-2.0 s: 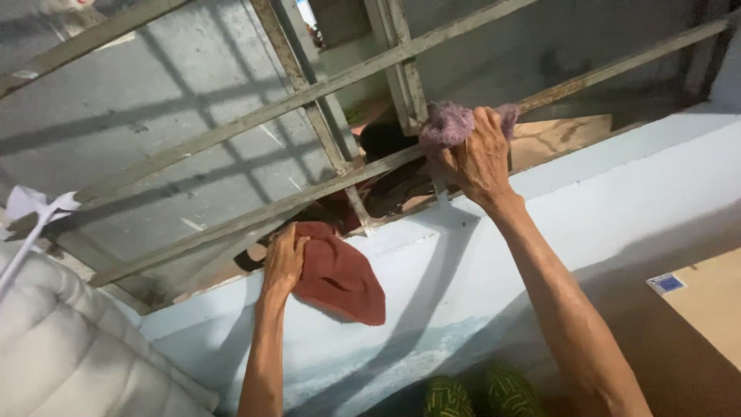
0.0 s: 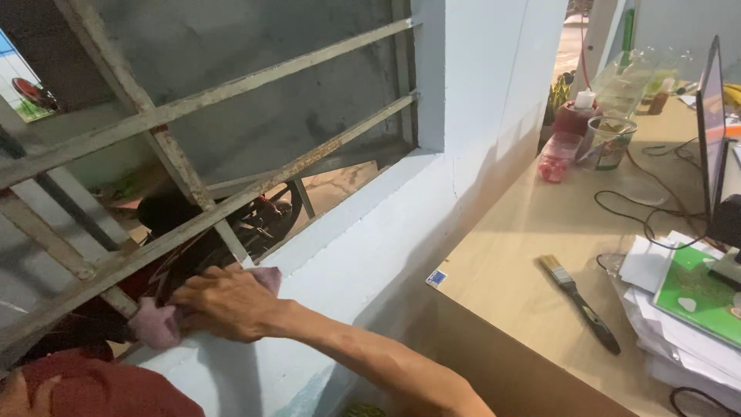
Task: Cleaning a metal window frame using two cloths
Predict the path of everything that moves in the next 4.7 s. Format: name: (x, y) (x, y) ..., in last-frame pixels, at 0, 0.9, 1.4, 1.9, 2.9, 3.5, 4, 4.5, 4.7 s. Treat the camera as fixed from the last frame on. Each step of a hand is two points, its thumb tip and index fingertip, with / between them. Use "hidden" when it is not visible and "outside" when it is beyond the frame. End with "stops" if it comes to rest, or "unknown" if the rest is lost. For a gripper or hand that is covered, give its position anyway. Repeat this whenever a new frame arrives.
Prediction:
red cloth: hidden hidden hidden (96, 395) (125, 413) (124, 412) (127, 415) (132, 410) (134, 412)
purple cloth: (185, 310) (265, 226) (365, 169) (287, 228) (292, 221) (278, 218) (237, 263) (158, 300) (148, 303)
right hand: (184, 322)/(175, 305) (279, 229)/(273, 225) (371, 175)/(368, 166) (290, 216)/(288, 211) (293, 214)/(286, 207) (269, 227)/(270, 221) (234, 264)/(222, 253) (161, 304)/(156, 317) (160, 321)/(152, 330)

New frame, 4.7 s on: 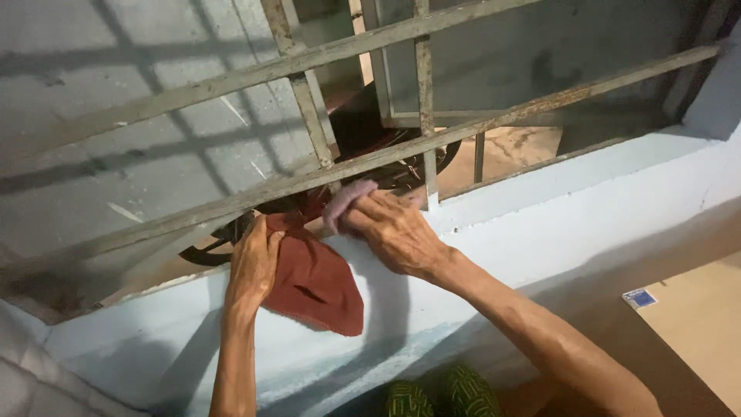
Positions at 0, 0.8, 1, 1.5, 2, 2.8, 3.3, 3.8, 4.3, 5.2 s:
purple cloth: (359, 206) (445, 163) (494, 97) (451, 133) (355, 166) (327, 157) (426, 143) (426, 129) stops
right hand: (364, 224)/(356, 229) (445, 155)/(435, 139) (498, 86)/(491, 60) (428, 107)/(440, 95) (361, 160)/(357, 162) (301, 120)/(317, 123) (427, 113)/(439, 118) (408, 100)/(426, 106) (411, 112)/(438, 110) (415, 128)/(440, 109)

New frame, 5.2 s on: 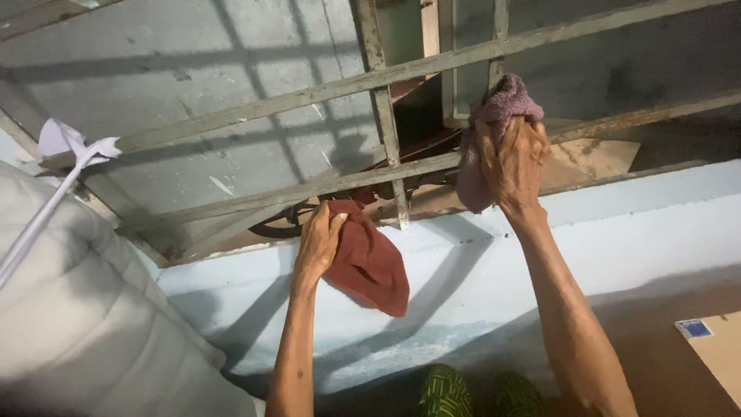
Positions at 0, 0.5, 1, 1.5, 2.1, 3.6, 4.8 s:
red cloth: (366, 259) (360, 259) (371, 179) (402, 166) (317, 117) (378, 134) (385, 136)
purple cloth: (489, 137) (487, 138) (485, 140) (487, 139) (490, 140) (486, 145) (438, 79)
left hand: (343, 212)/(335, 203) (323, 219)/(319, 206) (334, 117)/(319, 118) (373, 115)/(369, 120) (260, 25)/(251, 36) (322, 60)/(308, 89) (328, 53)/(308, 82)
right hand: (481, 133)/(508, 116) (480, 140)/(510, 114) (471, 139)/(495, 132) (474, 139)/(497, 140) (477, 135)/(500, 139) (487, 136)/(504, 141) (446, 83)/(428, 55)

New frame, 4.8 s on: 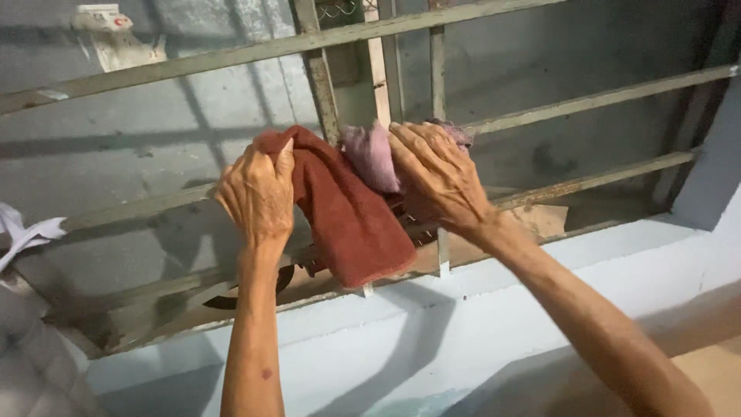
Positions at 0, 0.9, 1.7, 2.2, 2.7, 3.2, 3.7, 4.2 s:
purple cloth: (391, 160) (692, 111) (488, 211) (650, 227) (543, 249) (440, 244) (466, 260) (412, 306)
left hand: (290, 137)/(271, 160) (280, 140)/(263, 171) (274, 139)/(251, 182) (278, 139)/(256, 172) (283, 134)/(264, 143) (285, 134)/(269, 148) (285, 136)/(265, 155) (285, 135)/(266, 147)
right hand: (398, 164)/(381, 140) (699, 88)/(706, 63) (490, 235)/(484, 200) (633, 228)/(633, 233) (557, 247)/(557, 245) (449, 242)/(455, 253) (477, 271)/(470, 279) (393, 329)/(381, 307)

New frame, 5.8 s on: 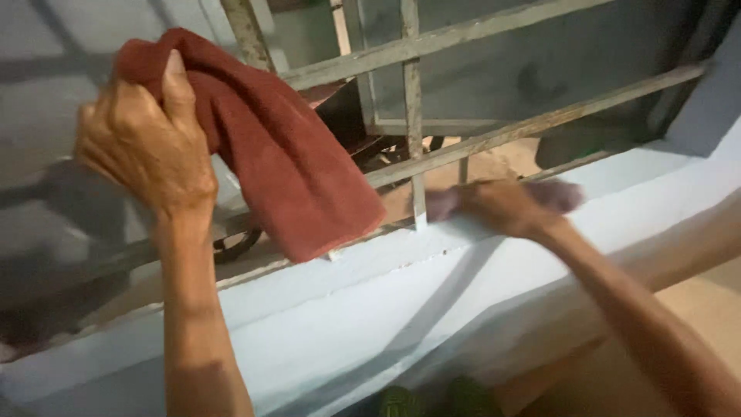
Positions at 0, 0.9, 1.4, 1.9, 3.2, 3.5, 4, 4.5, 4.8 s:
red cloth: (281, 148) (261, 312) (283, 315) (273, 296) (334, 267) (295, 300) (225, 335) (234, 332) (233, 335)
purple cloth: (498, 199) (479, 204) (480, 201) (487, 197) (487, 194) (487, 196) (486, 203) (413, 189) (452, 201)
left hand: (174, 53)/(152, 95) (238, 281)/(221, 255) (276, 260)/(255, 247) (252, 235)/(233, 224) (314, 212)/(298, 198) (262, 254)/(253, 235) (203, 269)/(191, 262) (218, 263)/(211, 267) (216, 268)/(212, 273)
right hand: (456, 205)/(441, 200) (429, 214)/(433, 212) (427, 213)/(433, 210) (427, 206)/(435, 210) (432, 211)/(435, 207) (428, 212)/(430, 206) (430, 208)/(434, 211) (426, 187)/(420, 181) (446, 235)/(442, 222)

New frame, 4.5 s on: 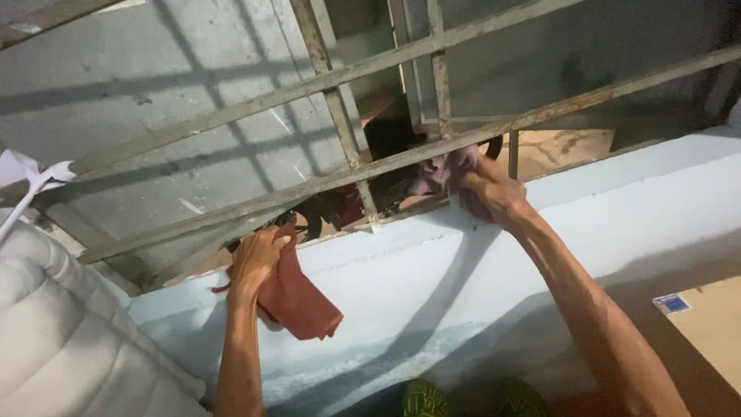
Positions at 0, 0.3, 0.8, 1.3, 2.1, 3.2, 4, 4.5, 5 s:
red cloth: (296, 293) (296, 295) (297, 292) (297, 294) (296, 294) (295, 242) (355, 161) (365, 181) (373, 206)
purple cloth: (454, 177) (487, 184) (509, 106) (456, 136) (424, 110) (467, 161) stops
left hand: (286, 235)/(281, 239) (285, 238)/(281, 243) (287, 239)/(277, 241) (288, 237)/(281, 239) (288, 235)/(280, 238) (245, 202)/(233, 201) (319, 95)/(321, 97) (333, 157)/(326, 156) (353, 176)/(324, 185)
right hand: (466, 175)/(460, 170) (481, 216)/(477, 204) (497, 89)/(497, 83) (477, 103)/(466, 72) (435, 84)/(438, 86) (448, 144)/(476, 125) (447, 144)/(479, 127) stops

